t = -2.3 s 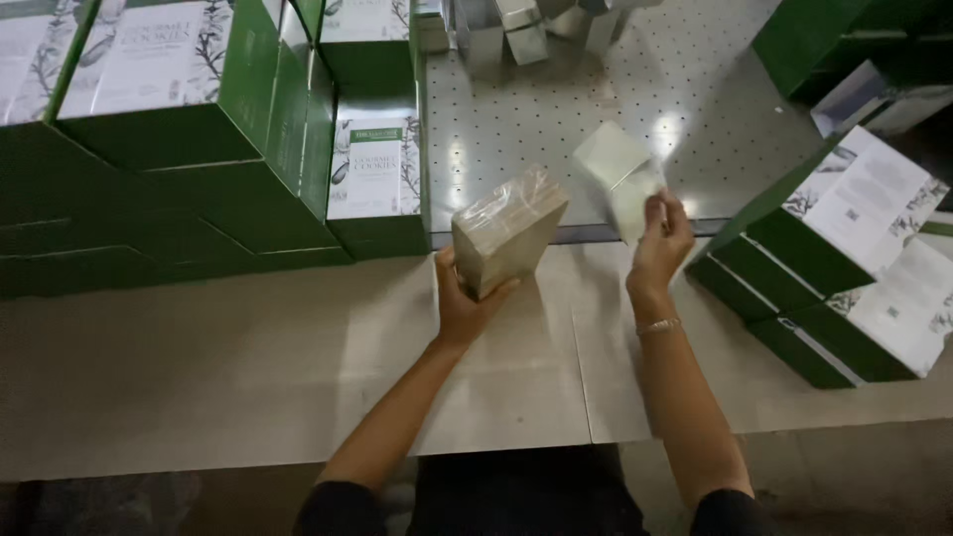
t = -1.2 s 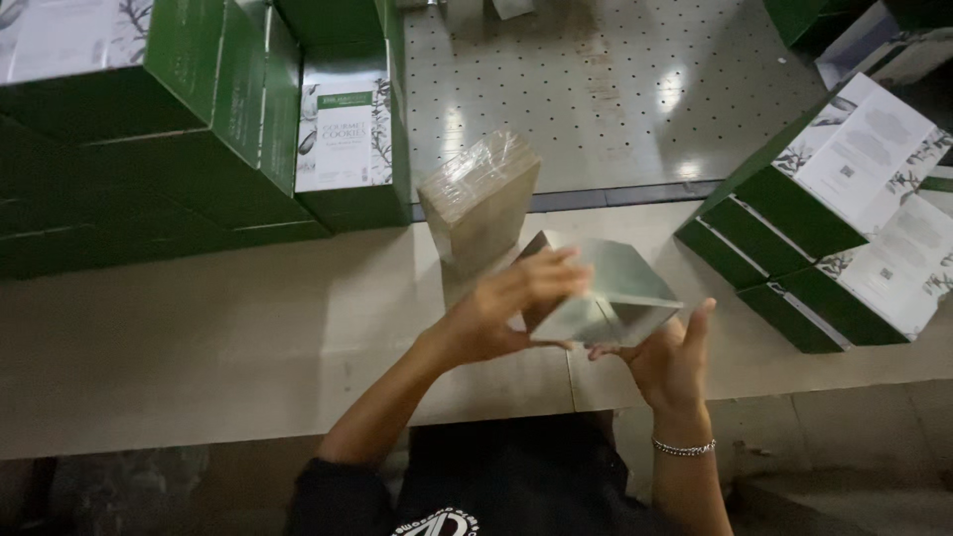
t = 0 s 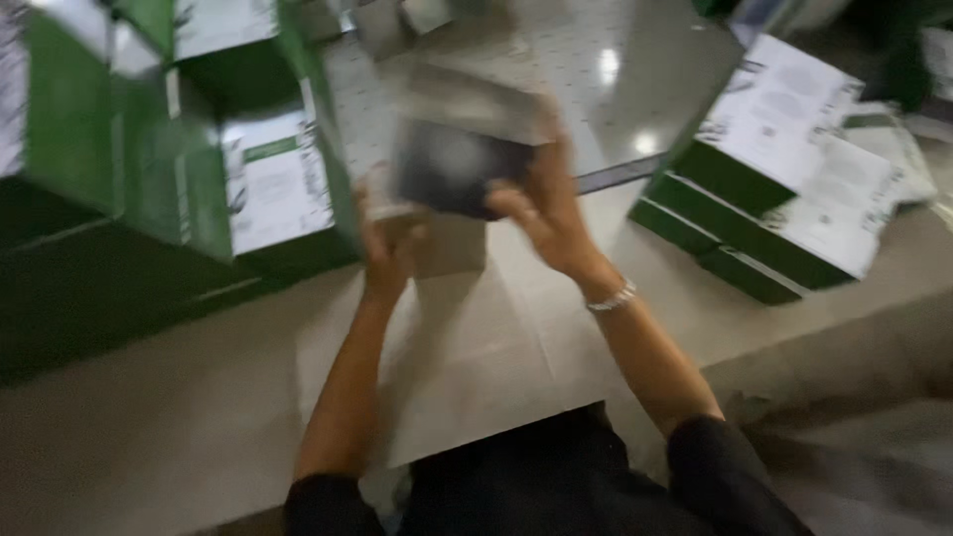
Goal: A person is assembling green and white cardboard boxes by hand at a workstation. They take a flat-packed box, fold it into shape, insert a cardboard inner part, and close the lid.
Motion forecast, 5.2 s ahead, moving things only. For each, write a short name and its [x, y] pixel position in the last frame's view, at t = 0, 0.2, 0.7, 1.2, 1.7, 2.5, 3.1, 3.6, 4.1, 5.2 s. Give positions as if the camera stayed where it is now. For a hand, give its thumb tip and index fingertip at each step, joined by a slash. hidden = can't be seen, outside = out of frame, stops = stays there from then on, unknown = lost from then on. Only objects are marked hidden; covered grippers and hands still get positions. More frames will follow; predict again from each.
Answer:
tape-wrapped brown block: [444, 235] [423, 217] [421, 215] [439, 221] [431, 218] stops
silver cardboard inner sleeve: [465, 144] [401, 186] [438, 273] [455, 283] [443, 282] stops
green and white cookie box: [767, 122] [767, 122] [767, 122] [767, 122] [611, 247] [570, 290] [571, 288] [566, 277] [559, 277] [554, 280]
left hand: [417, 219]/[376, 174] [416, 248]/[381, 195] [425, 286]/[401, 257] [472, 298]/[410, 268] [513, 407]/[468, 306] [543, 326]/[537, 285] [532, 334]/[539, 275] [533, 328]/[542, 263] [523, 329]/[529, 258] [525, 463]/[533, 472]
right hand: [491, 203]/[540, 110] [458, 225]/[468, 124] [482, 280]/[479, 214] [721, 184]/[783, 147] [627, 329]/[649, 323] [542, 360]/[543, 349] [551, 356]/[556, 340] [558, 340]/[548, 333] [548, 337]/[538, 317] [533, 336]/[537, 324]

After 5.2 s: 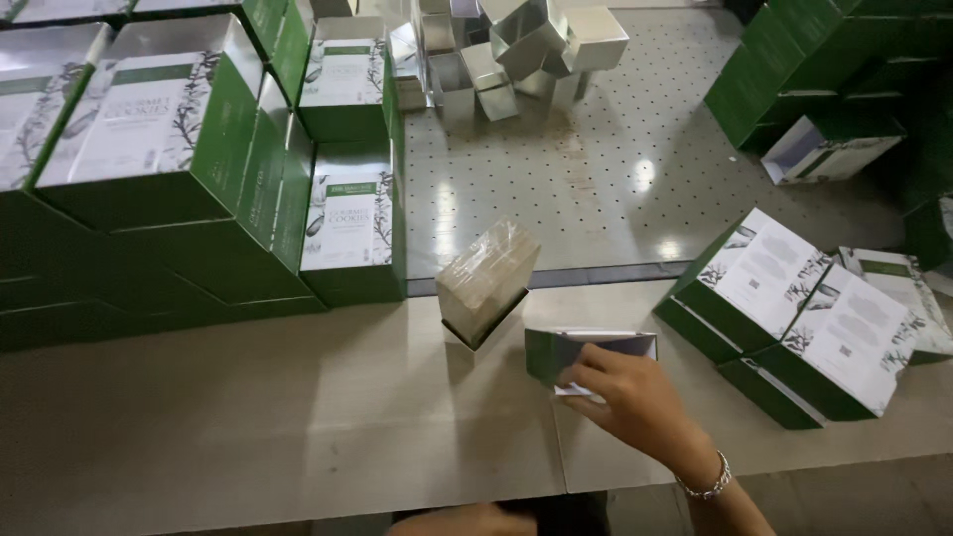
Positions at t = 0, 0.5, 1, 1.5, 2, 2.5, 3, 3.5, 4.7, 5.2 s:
green and white cookie box: [588, 357] [589, 377] [572, 362] [568, 367] [560, 359] [572, 364] [576, 367] [587, 374] [608, 355] [608, 356]
white tape backing strip: hidden hidden hidden hidden hidden hidden hidden [729, 430] hidden [701, 425]
left hand: outside [563, 406]/[552, 371] [553, 412]/[566, 324] [556, 416]/[570, 321] [562, 415]/[564, 308] [559, 415]/[572, 311] [571, 419]/[583, 312] [565, 415]/[559, 343] [581, 392]/[581, 339] [583, 376]/[592, 345]
right hand: [560, 406]/[566, 395] [551, 418]/[558, 414] [557, 416]/[566, 405] [555, 405]/[557, 404] [560, 409]/[553, 380] [570, 409]/[572, 403] [582, 406]/[577, 387] [745, 439]/[765, 425] [579, 410]/[590, 400] [590, 417]/[597, 401]

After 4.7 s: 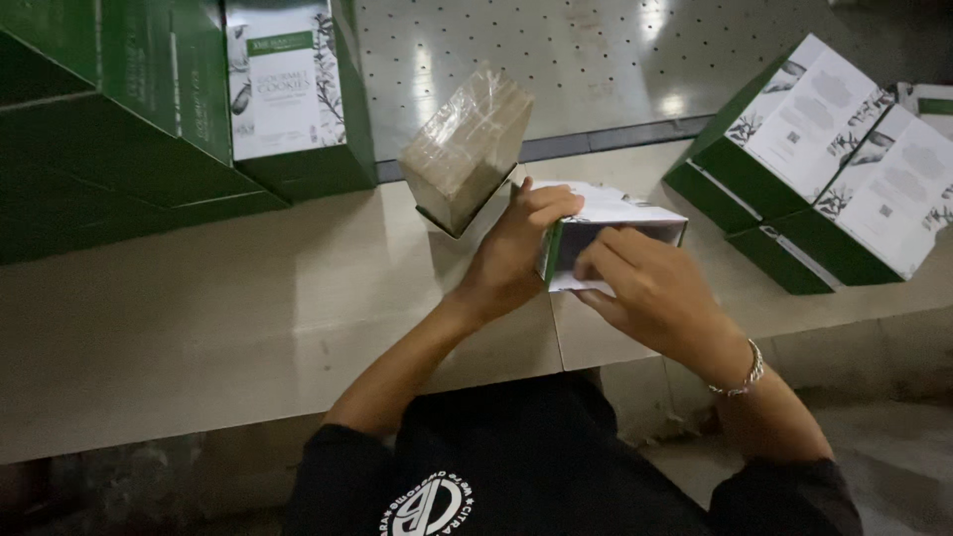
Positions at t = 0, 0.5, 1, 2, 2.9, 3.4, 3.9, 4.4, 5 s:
tape-wrapped brown block: [466, 146] [466, 146] [466, 146] [466, 146] [466, 146] [466, 146] [506, 168] [465, 183] [465, 183]
silver cardboard inner sleeve: [468, 226] [468, 226] [468, 226] [468, 226] [468, 226] [468, 226] [497, 232] [488, 229] [488, 229]
green and white cookie box: [614, 234] [612, 235] [616, 237] [602, 258] [627, 278] [697, 163] [690, 94] [649, 8] [577, 1]
left hand: [580, 276]/[582, 217] [583, 258]/[594, 224] [579, 247]/[606, 221] [598, 274]/[614, 220] [596, 349]/[598, 338] [511, 297]/[425, 236] [487, 215]/[450, 153] [413, 200]/[430, 94] [419, 143]/[409, 65]
right hand: [579, 297]/[591, 286] [589, 301]/[597, 283] [594, 303]/[601, 290] [608, 317]/[591, 306] [794, 358]/[739, 313] [729, 237]/[708, 190] [705, 180]/[710, 126] [739, 60]/[656, 30] [643, 91]/[647, 31]

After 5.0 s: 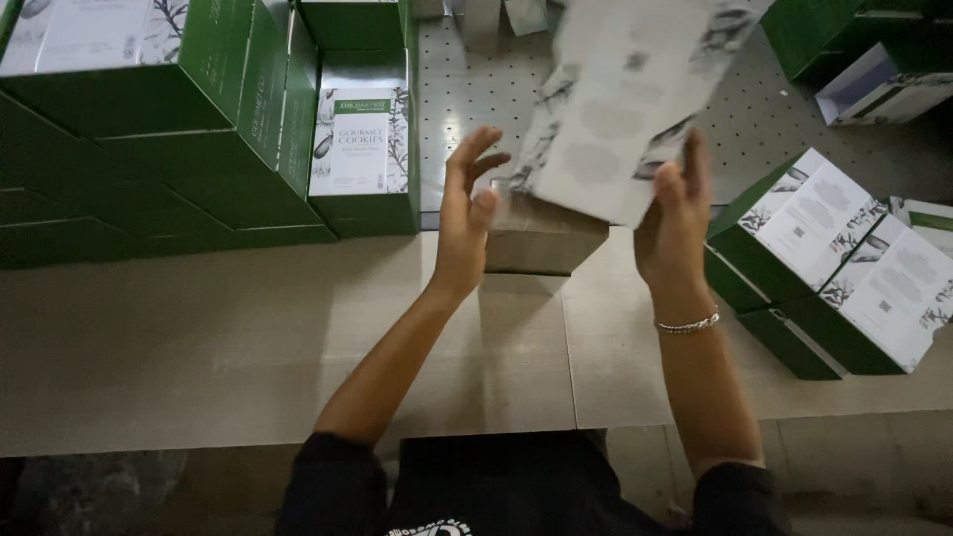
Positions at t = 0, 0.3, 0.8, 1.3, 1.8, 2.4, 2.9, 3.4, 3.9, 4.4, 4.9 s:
green and white cookie box: [625, 107] [608, 116] [607, 138] [593, 156] [568, 209] [570, 221] [575, 233] [578, 225] [583, 226] [572, 224] [573, 230]
left hand: [492, 200]/[488, 139] [504, 179]/[503, 125] [494, 221]/[492, 137] [484, 242]/[487, 161] [530, 297]/[505, 231] [523, 286]/[500, 235] [523, 287]/[501, 234] [517, 292]/[502, 226] [531, 292]/[496, 218] [531, 292]/[498, 213] [519, 284]/[487, 194]
right hand: [676, 180]/[680, 135] [646, 199]/[637, 149] [606, 219]/[608, 207] [601, 240]/[603, 223] [568, 277]/[591, 218] [567, 286]/[594, 235] [568, 286]/[601, 235] [580, 270]/[589, 264] [612, 281]/[597, 286] [586, 277]/[595, 294] [581, 284]/[582, 264]

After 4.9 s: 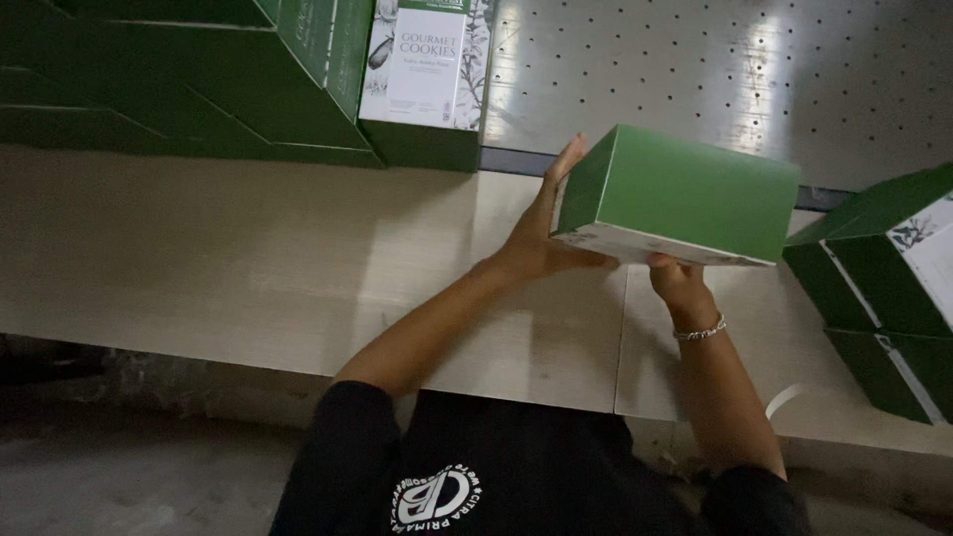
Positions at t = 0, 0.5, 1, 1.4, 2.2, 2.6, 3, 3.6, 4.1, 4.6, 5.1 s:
green and white cookie box: [670, 201] [662, 214] [660, 219] [655, 202] [652, 199] [633, 191] [591, 179] [571, 184] [579, 182] [614, 193] [639, 205]
left hand: [604, 273]/[583, 148] [591, 253]/[589, 189] [629, 376]/[595, 253] [573, 236]/[566, 147] [601, 278]/[570, 174] [591, 283]/[573, 207] [586, 302]/[577, 212] [534, 257]/[517, 195] [551, 257]/[536, 202] [576, 265]/[568, 207] [596, 283]/[570, 183]
right hand: [652, 254]/[661, 234] [625, 269]/[628, 248] [593, 337]/[677, 297] [686, 296]/[748, 223] [637, 267]/[659, 212] [645, 290]/[659, 232] [646, 275]/[665, 220] [654, 280]/[669, 223] [656, 284]/[670, 225] [645, 281]/[694, 189] [640, 275]/[642, 241]

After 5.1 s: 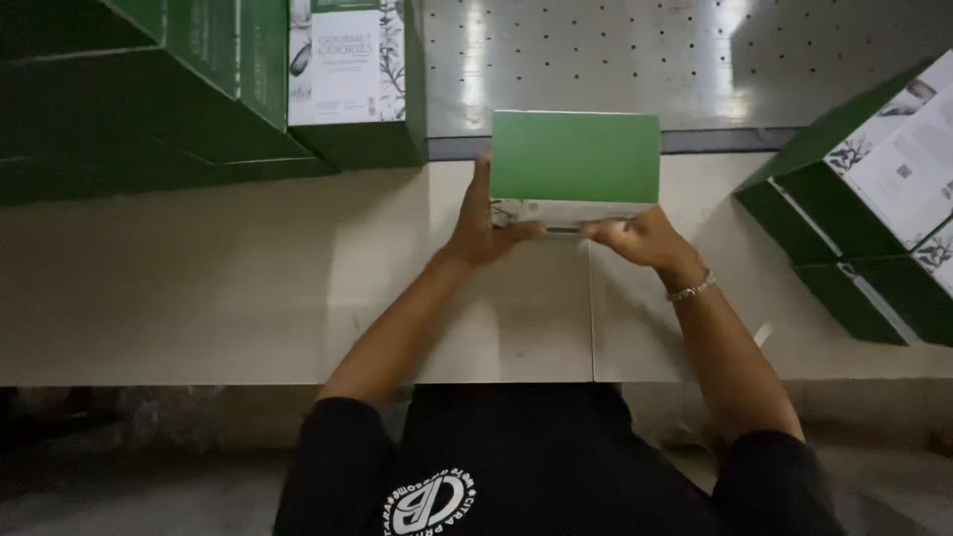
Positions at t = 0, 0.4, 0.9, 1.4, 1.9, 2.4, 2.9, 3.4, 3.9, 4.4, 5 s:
green and white cookie box: [573, 170] [564, 160] [555, 160] [553, 191] [578, 194] [560, 197] [587, 227] [606, 212] [583, 223] [608, 227] [605, 204]
left hand: [546, 253]/[505, 158] [505, 199]/[521, 130] [491, 196]/[547, 138] [553, 282]/[548, 224] [520, 233]/[562, 209] [561, 289]/[475, 116] [618, 190]/[638, 117] [655, 197]/[604, 191] [668, 180]/[609, 190] [667, 171]/[601, 190] [695, 239]/[682, 175]
right hand: [591, 240]/[589, 206] [646, 191]/[602, 174] [629, 204]/[606, 159] [614, 254]/[637, 208] [650, 264]/[614, 214] [561, 267]/[531, 225] [617, 246]/[655, 77] [746, 66]/[599, 43] [613, 195]/[597, 158] [739, 141]/[652, 66] [601, 181]/[573, 164]

